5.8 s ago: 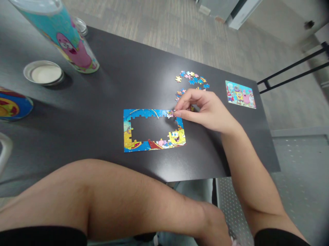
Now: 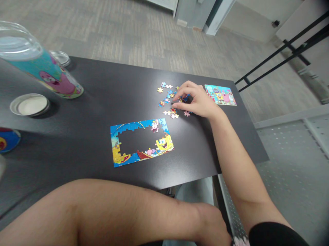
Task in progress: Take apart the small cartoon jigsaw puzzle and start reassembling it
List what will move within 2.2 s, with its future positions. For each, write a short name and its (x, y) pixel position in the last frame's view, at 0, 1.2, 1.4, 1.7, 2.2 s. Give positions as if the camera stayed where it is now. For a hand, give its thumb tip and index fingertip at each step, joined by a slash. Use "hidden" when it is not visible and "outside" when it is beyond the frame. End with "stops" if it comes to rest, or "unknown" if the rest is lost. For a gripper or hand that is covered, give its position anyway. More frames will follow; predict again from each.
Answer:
red and orange puzzle piece: hidden (166, 123) (163, 134) (163, 137) (164, 137)
left hand: (208, 244)/(205, 245) outside outside outside outside
right hand: (170, 106)/(172, 103) (167, 125)/(168, 122) (161, 140)/(163, 134) (160, 144)/(162, 136) (162, 109)/(170, 107)

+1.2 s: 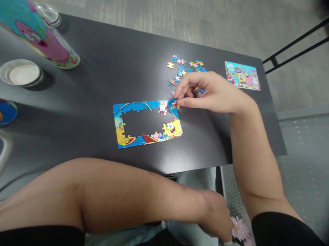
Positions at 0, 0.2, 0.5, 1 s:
red and orange puzzle piece: (175, 105) (171, 117) (170, 120) (171, 120)
right hand: (176, 106)/(178, 103) (169, 123)/(170, 117) (167, 128)/(169, 119) (172, 86)/(180, 86)

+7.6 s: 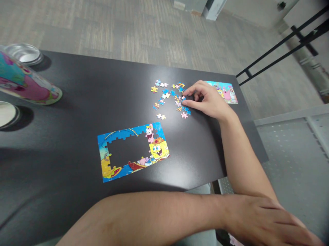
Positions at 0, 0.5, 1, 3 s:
left hand: (293, 245)/(285, 229) (255, 222)/(264, 222) (272, 227)/(267, 212) (282, 240)/outside
right hand: (183, 104)/(184, 98) (180, 102)/(185, 99) (182, 99)/(184, 98) (190, 92)/(187, 88)

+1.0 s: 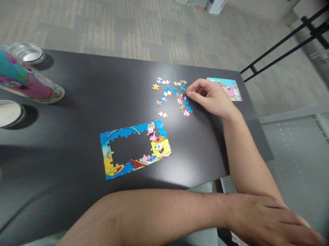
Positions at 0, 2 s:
left hand: (275, 226)/(270, 211) (285, 240)/outside
right hand: (184, 97)/(186, 96) (192, 90)/(189, 86)

